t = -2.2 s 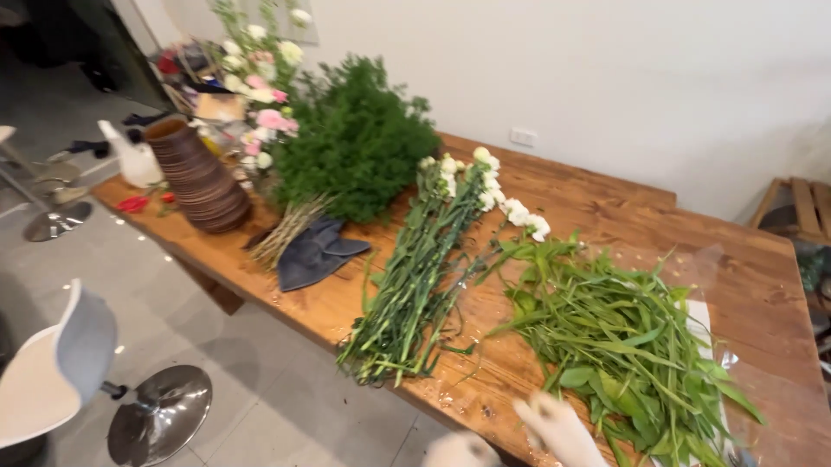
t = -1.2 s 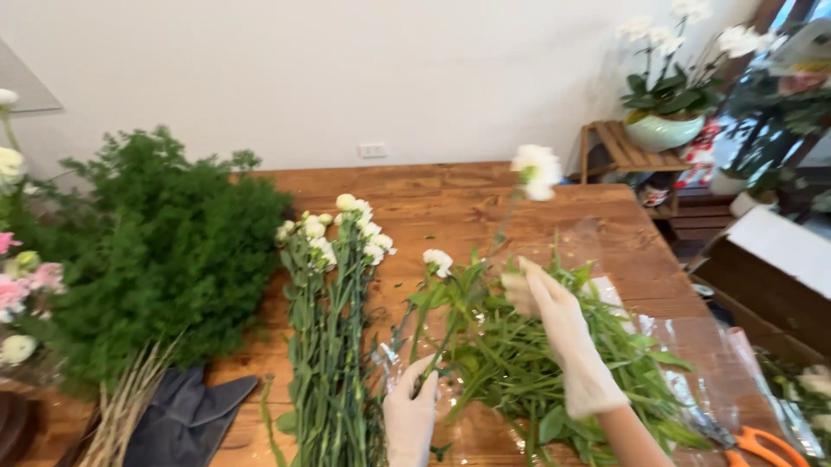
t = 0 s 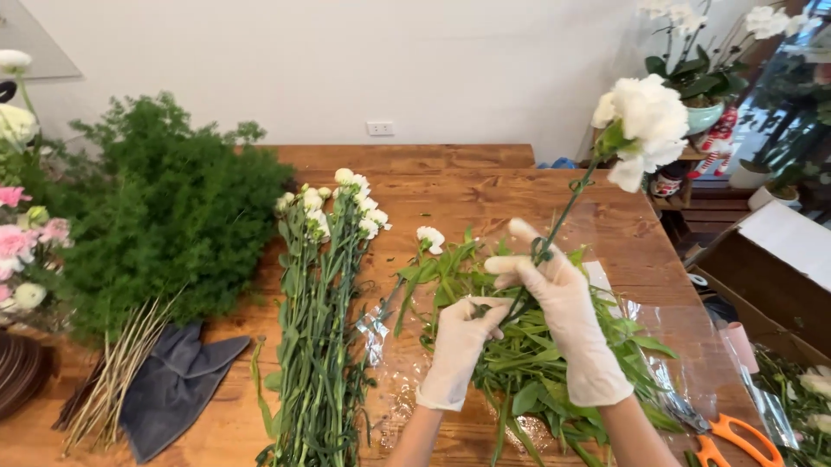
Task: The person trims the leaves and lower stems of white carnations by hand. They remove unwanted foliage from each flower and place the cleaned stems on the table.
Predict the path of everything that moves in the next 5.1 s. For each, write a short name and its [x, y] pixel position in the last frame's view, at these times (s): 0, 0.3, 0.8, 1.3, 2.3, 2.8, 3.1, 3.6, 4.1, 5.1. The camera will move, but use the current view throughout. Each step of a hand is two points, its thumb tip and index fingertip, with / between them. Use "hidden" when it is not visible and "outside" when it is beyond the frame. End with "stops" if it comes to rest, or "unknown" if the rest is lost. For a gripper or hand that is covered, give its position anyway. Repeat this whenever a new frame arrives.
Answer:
white carnation with a full bloom: [543, 253] [566, 265] [557, 266] [565, 280] [551, 285] [556, 281] [559, 277] [588, 282] [627, 263] [594, 271]
left hand: [509, 310]/[511, 303] [475, 303]/[485, 303] [559, 267]/[550, 264] [571, 282]/[568, 268] [564, 218]/[549, 217] [593, 222]/[540, 179] [590, 198]/[563, 192] [585, 202]/[576, 202] [539, 222]/[550, 223] [620, 206]/[587, 193]
right hand: [515, 265]/[514, 226] [549, 273]/[535, 268] [537, 275]/[535, 274] [550, 281]/[544, 279] [540, 238]/[534, 230] [545, 230]/[536, 239] [574, 198]/[570, 175] [576, 183]/[583, 165] [638, 133]/[646, 130] [621, 152]/[611, 154]

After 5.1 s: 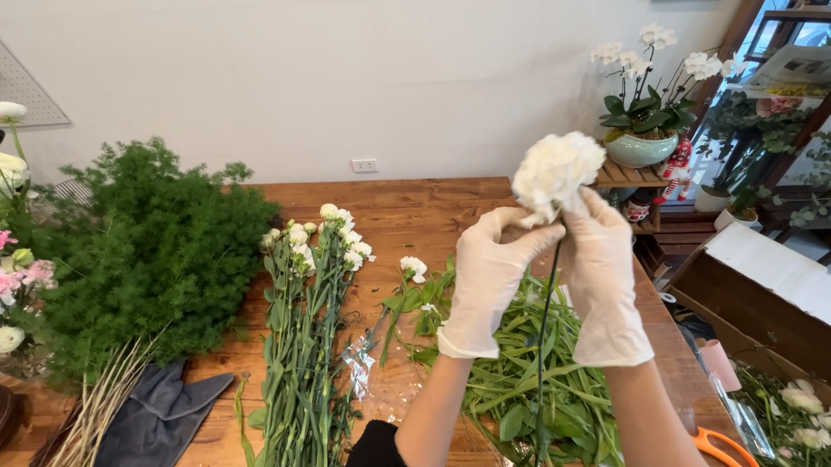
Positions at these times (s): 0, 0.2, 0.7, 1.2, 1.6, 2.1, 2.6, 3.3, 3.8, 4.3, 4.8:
white carnation with a full bloom: [551, 285] [552, 287] [551, 296] [547, 305] [583, 274] [587, 306] [612, 322] [579, 301] [623, 303] [582, 298] [530, 311]
left hand: [566, 227]/[540, 216] [530, 210]/[531, 204] [419, 181]/[444, 175] [562, 267]/[559, 221] [545, 385]/[550, 381] [533, 386]/[535, 373] [535, 372]/[527, 372] [556, 341]/[550, 334] [473, 357]/[472, 361] [541, 410]/[543, 394] [521, 390]/[532, 392]
right hand: [565, 180]/[560, 182] [542, 196]/[540, 195] [523, 221]/[544, 197] [592, 221]/[570, 190] [675, 163]/[654, 137] [579, 316]/[558, 310] [624, 320]/[612, 309] [550, 322]/[544, 309] [569, 329]/[552, 316] [562, 323]/[540, 318] [529, 305]/[508, 324]

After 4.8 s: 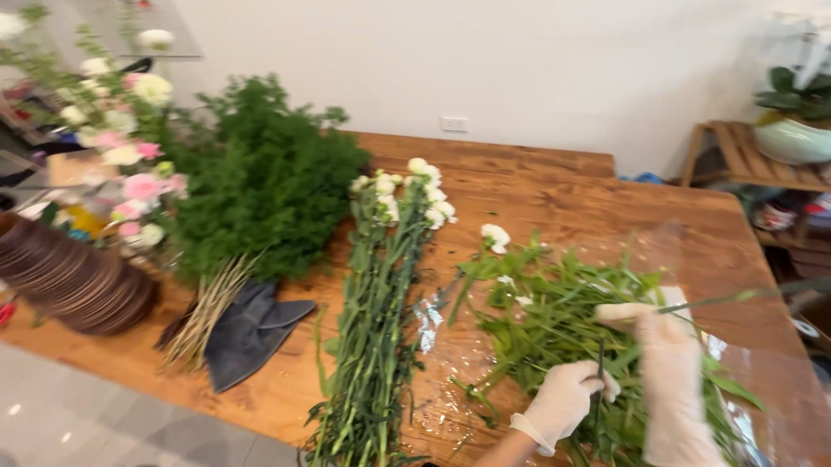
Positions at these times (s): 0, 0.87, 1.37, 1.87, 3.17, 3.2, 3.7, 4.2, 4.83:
white carnation with a full bloom: [682, 306] [177, 356] [8, 220] [87, 251] [93, 242] stops
white carnation with a small bloom: [452, 283] [452, 283] [452, 283] [452, 283] [513, 275] [510, 274] [586, 236] [719, 266] [631, 261]
left hand: [600, 383]/[613, 390] [167, 328]/[195, 319] [23, 192]/[48, 193] [127, 256]/[111, 247] [467, 332]/[469, 322] [470, 329]/[471, 319] [594, 268]/[578, 243] [591, 360]/[581, 309] [531, 315]/[536, 308]

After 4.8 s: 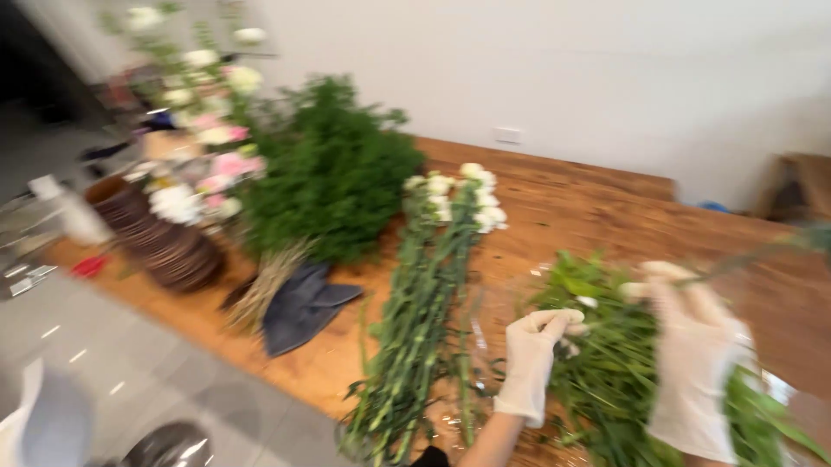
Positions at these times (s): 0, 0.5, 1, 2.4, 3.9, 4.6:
white carnation with a small bloom: [682, 283] hidden hidden [781, 333] outside [683, 268]
left hand: [571, 321]/[578, 315] [437, 352]/[410, 332] [449, 354]/[446, 345] [599, 351]/[590, 328] [578, 389]/[573, 412] [636, 226]/[622, 188]

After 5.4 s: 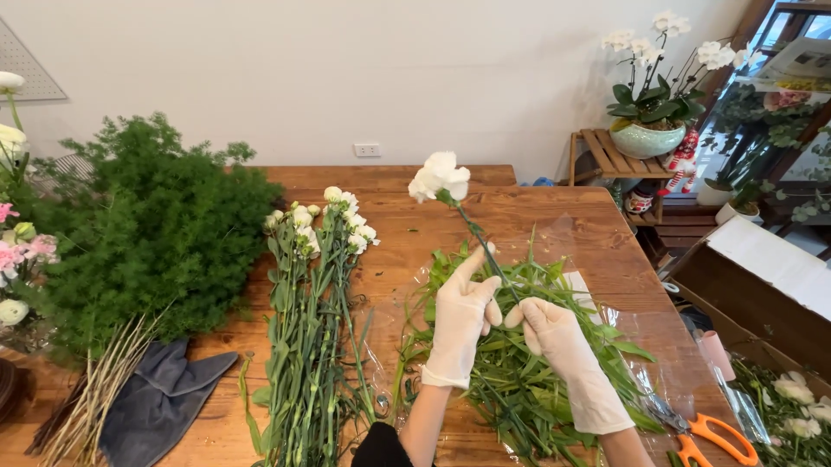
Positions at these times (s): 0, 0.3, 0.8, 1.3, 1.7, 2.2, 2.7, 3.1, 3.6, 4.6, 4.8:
white carnation with a small bloom: [506, 285] [486, 294] [518, 337] [519, 342] [512, 331] stops
white carnation with a bent head: hidden hidden [335, 327] [335, 327] [347, 332] [396, 330] [432, 249] [535, 228] [633, 265] [532, 273] [541, 266]
left hand: [498, 281]/[489, 260] [517, 298]/[511, 306] [385, 348]/[381, 332] [312, 355]/[297, 344] [367, 344]/[358, 351] [405, 326]/[403, 317] [429, 294]/[431, 290] [490, 305]/[486, 299] [435, 305]/[430, 305] [485, 293]/[490, 299] [457, 300]/[458, 304]
right hand: [525, 305]/[509, 323] [523, 312]/[512, 330] [551, 339]/[540, 346] [542, 356]/[543, 351] [532, 356]/[542, 346] [435, 376]/[434, 344] [443, 362]/[448, 332] [515, 227]/[514, 218] [677, 231]/[656, 227] [500, 284]/[503, 279] [509, 278]/[502, 273]

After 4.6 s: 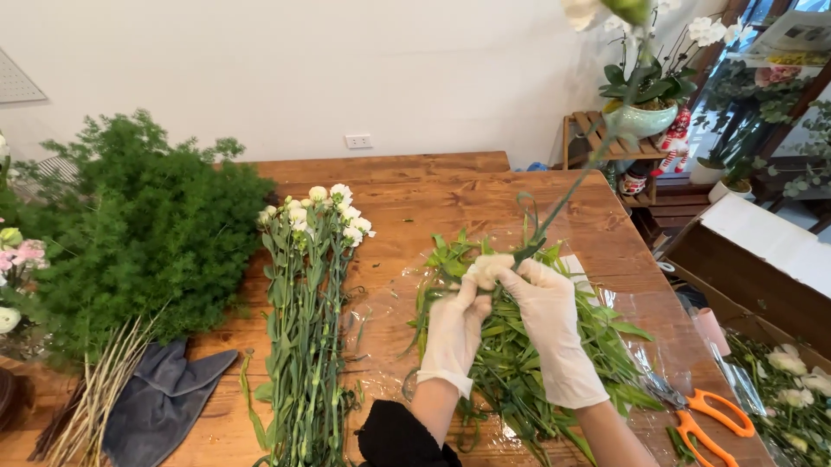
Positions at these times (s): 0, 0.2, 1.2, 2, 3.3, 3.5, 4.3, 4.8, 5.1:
white carnation with a bent head: [526, 253] [534, 244] [512, 233] [508, 217] [528, 196] [527, 203] [529, 290] [575, 269] [610, 270]
left hand: [480, 275]/[484, 281] [453, 283]/[454, 288] [524, 232]/[514, 230] [533, 127]/[524, 114] [504, 128]/[493, 157] [494, 136]/[490, 162] [491, 328]/[500, 323] [531, 361]/[507, 316] [462, 312]/[467, 315]
right hand: [494, 266]/[497, 260] [503, 259]/[496, 254] [503, 269]/[499, 265] [484, 248]/[485, 235] [521, 179]/[504, 207] [521, 173]/[504, 201] [510, 319]/[505, 306] [549, 281]/[548, 273] [588, 270]/[589, 261]

